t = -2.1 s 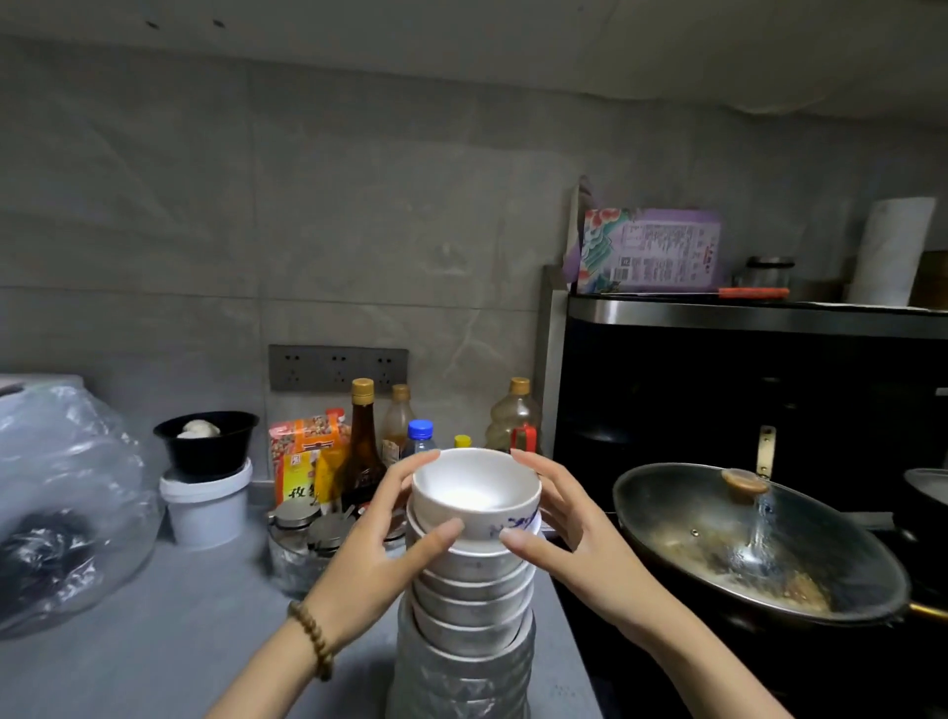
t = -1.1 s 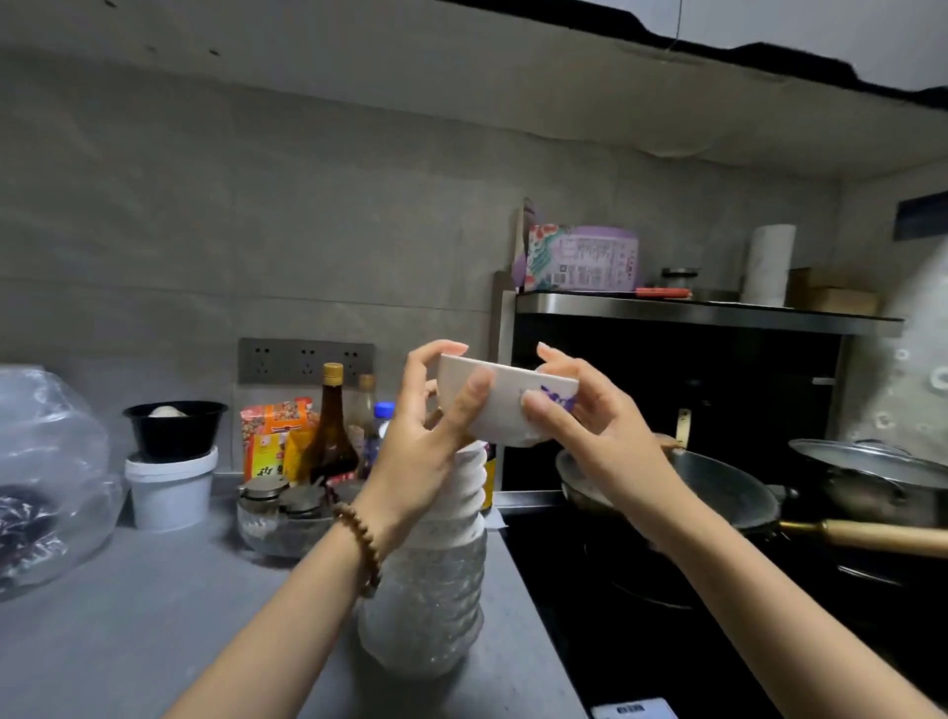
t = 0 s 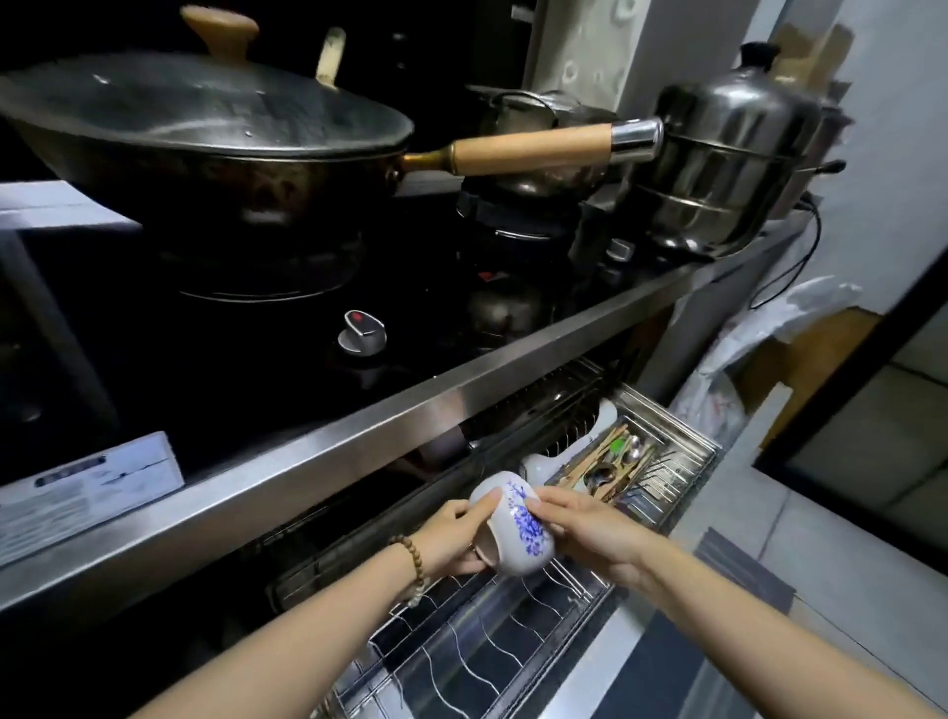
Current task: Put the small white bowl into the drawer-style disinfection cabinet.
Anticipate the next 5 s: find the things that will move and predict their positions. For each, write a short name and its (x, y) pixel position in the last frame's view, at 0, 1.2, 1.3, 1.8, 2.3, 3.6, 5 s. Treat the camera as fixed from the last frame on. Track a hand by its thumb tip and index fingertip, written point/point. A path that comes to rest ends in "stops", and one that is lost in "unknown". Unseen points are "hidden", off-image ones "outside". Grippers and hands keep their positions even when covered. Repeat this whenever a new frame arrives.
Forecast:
white bowl with blue floral pattern: (512, 523) (482, 523) (481, 522) (485, 515) stops
left hand: (501, 489)/(500, 514) (472, 512)/(458, 513) (471, 514)/(454, 515) (470, 487)/(456, 484) unknown
right hand: (524, 505)/(507, 502) (495, 501)/(496, 506) (498, 500)/(501, 497) (542, 448)/(531, 429) (91, 261)/(93, 154) unknown

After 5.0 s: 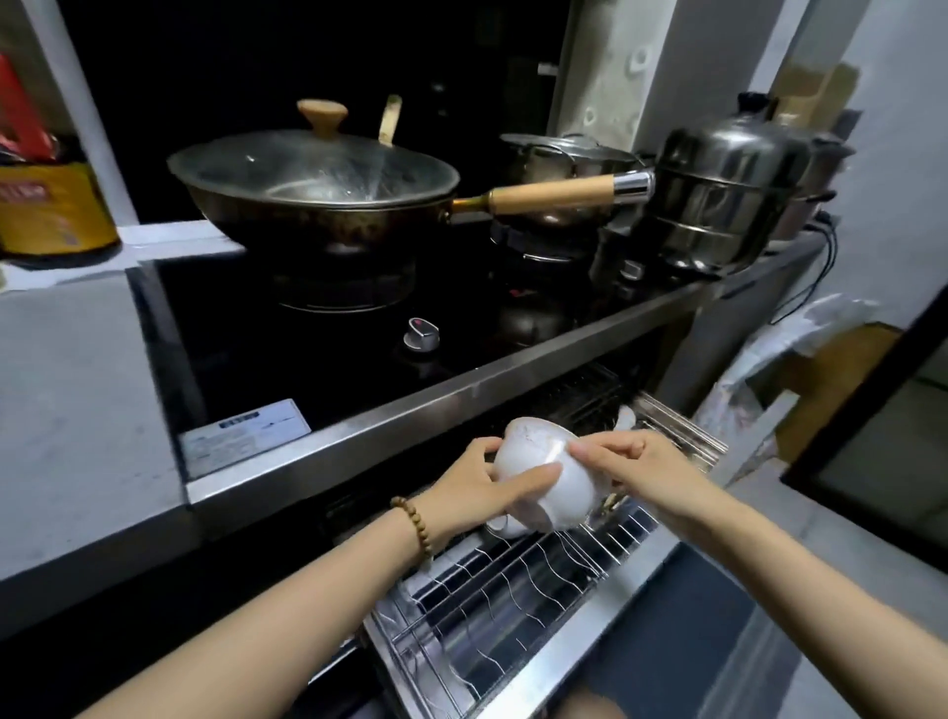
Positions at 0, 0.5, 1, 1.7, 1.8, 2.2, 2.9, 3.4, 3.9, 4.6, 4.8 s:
small white bowl: (547, 473) (496, 515) (485, 527) (490, 520) stops
left hand: (564, 472)/(523, 444) (500, 519)/(484, 510) (489, 526)/(460, 510) (496, 514)/(475, 511) (497, 515)/(469, 506) (493, 510)/(464, 505) (390, 213)/(394, 157) outside outside unknown
right hand: (571, 448)/(553, 451) (511, 493)/(503, 493) (503, 510)/(503, 510) (510, 516)/(522, 522) (509, 516)/(522, 521) (530, 484)/(529, 492) (462, 241)/(480, 174) outside outside outside unknown

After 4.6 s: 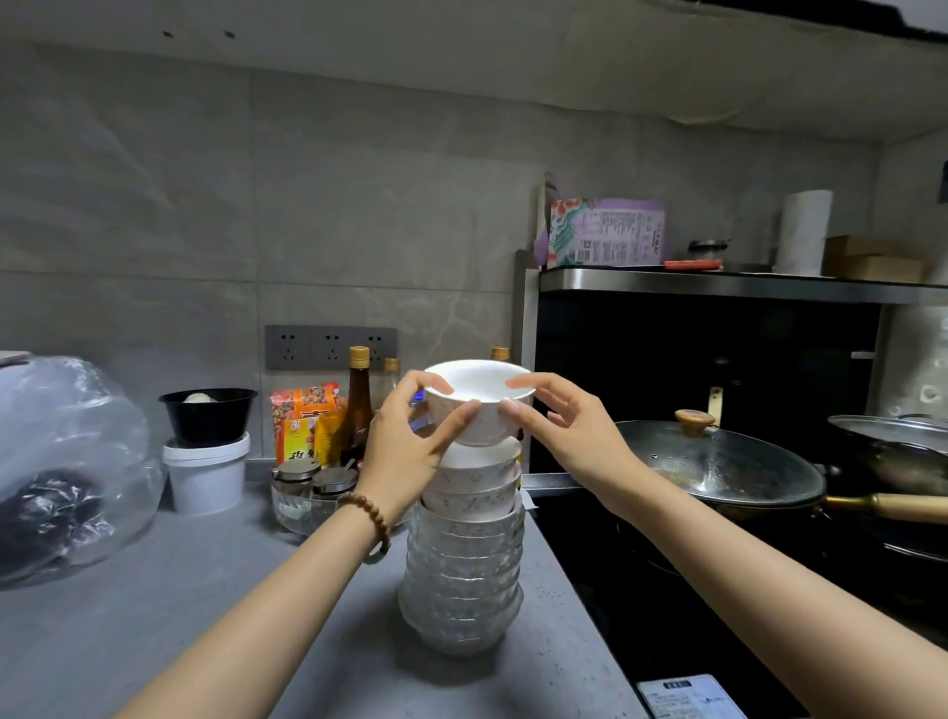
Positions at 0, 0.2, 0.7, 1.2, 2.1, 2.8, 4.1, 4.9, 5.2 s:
small white bowl: (478, 399) (538, 399) (928, 679) outside outside outside outside stops
left hand: (475, 402)/(455, 390) (536, 390)/(505, 390) (928, 617)/(877, 633) outside outside outside (811, 559)/(764, 490) (454, 470)/(444, 430) (458, 468)/(453, 443)
right hand: (504, 403)/(502, 389) (569, 390)/(564, 381) outside outside outside outside (894, 633)/(851, 520) (507, 496)/(508, 438) (493, 471)/(493, 450)

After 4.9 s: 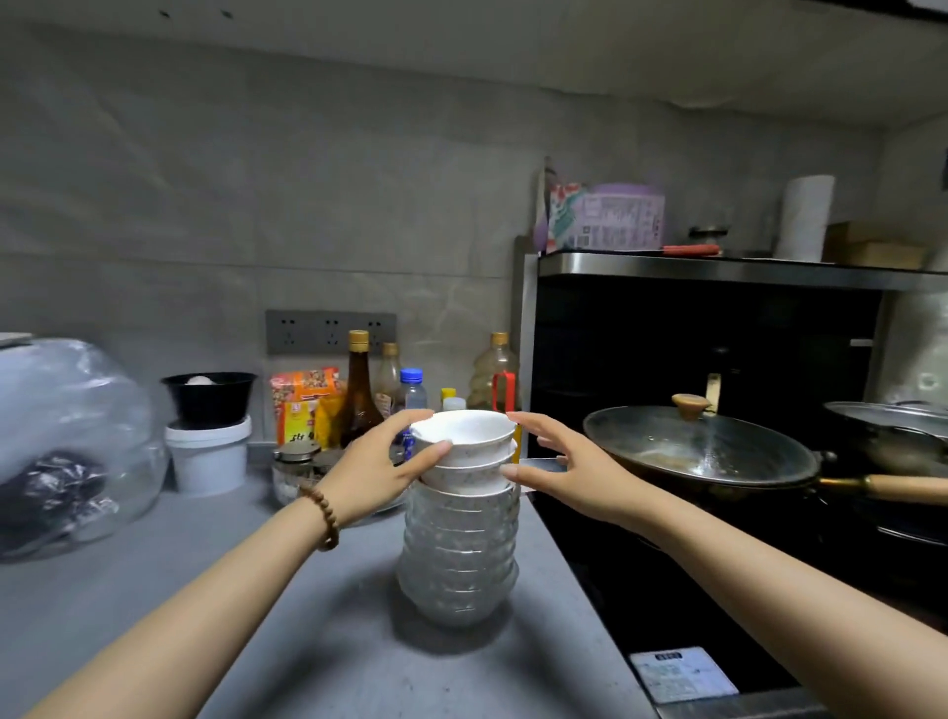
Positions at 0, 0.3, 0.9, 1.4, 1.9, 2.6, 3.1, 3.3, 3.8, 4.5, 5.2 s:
small white bowl: (464, 439) (461, 438) (505, 423) (869, 619) outside outside outside outside outside outside outside
left hand: (449, 444)/(441, 408) (454, 444)/(449, 421) (492, 407)/(477, 411) (843, 551)/(807, 577) outside outside outside outside outside outside (623, 502)/(591, 414)
right hand: (501, 470)/(503, 415) (488, 447)/(489, 428) (542, 413)/(535, 408) (945, 602)/(918, 632) outside outside outside outside outside outside (714, 562)/(698, 466)

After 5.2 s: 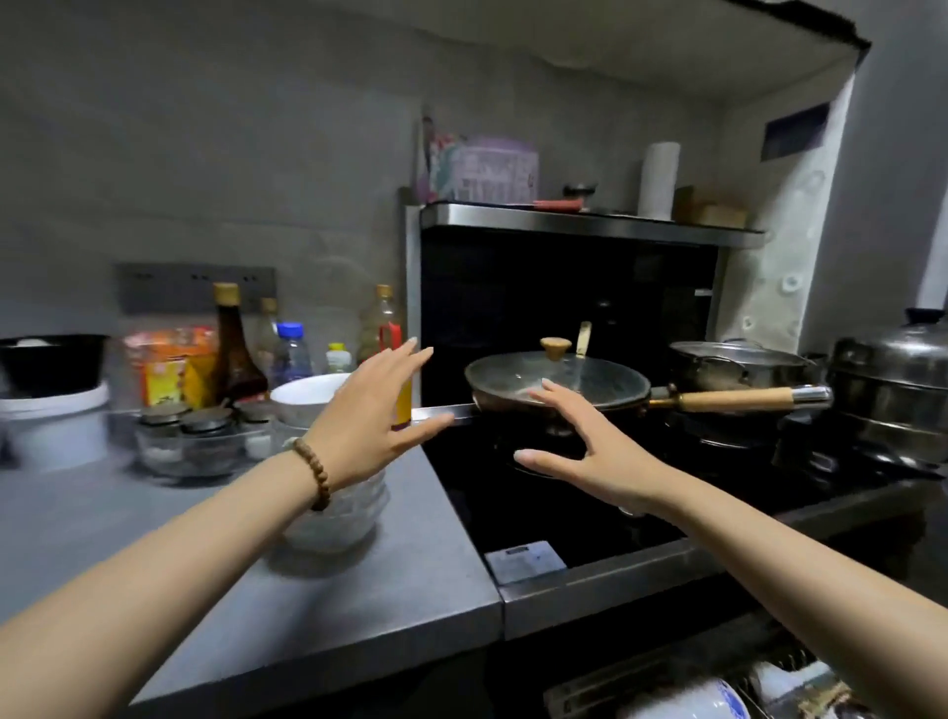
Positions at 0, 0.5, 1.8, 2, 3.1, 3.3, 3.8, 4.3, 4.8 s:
small white bowl: (310, 400) (310, 400) (448, 412) (554, 466) outside outside outside outside outside
left hand: (451, 416)/(433, 344) (297, 416)/(280, 363) (444, 391)/(430, 397) (537, 428)/(533, 424) (665, 706)/(652, 712) (652, 710)/(626, 711) outside/(587, 705) outside/(595, 709) outside/(594, 708)
right hand: (518, 454)/(522, 384) (343, 420)/(356, 363) (490, 401)/(474, 386) (589, 452)/(573, 453) (685, 711)/(683, 718) (666, 715)/outside outside outside outside

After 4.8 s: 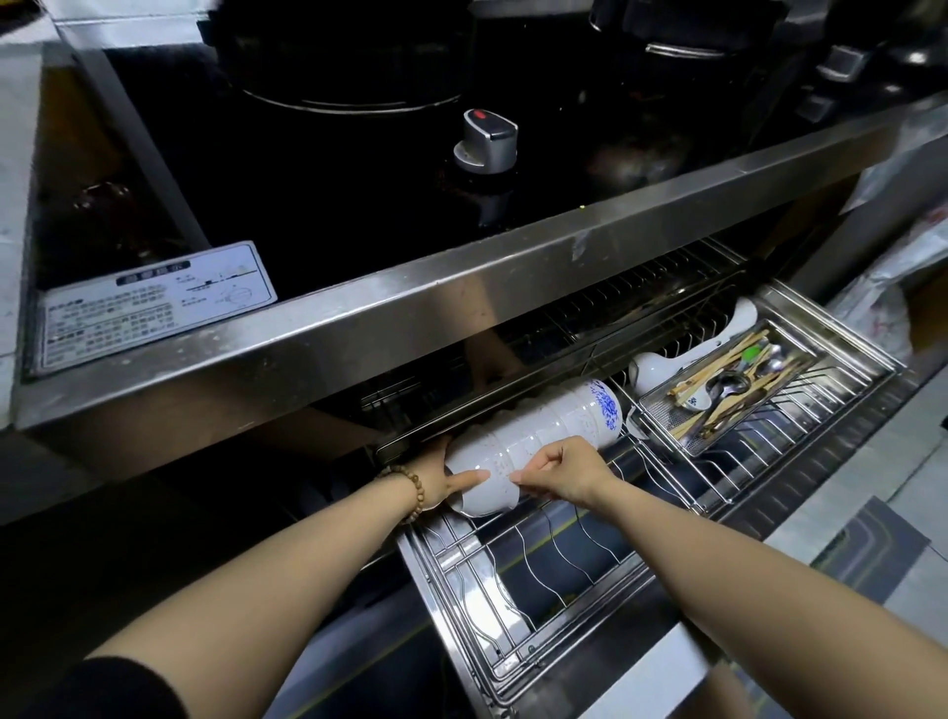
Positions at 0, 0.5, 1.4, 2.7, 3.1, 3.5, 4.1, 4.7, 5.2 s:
small white bowl: hidden hidden hidden hidden hidden hidden (567, 525) (465, 499) (456, 491)
right hand: (510, 479)/(522, 484) (529, 470)/(540, 472) unknown

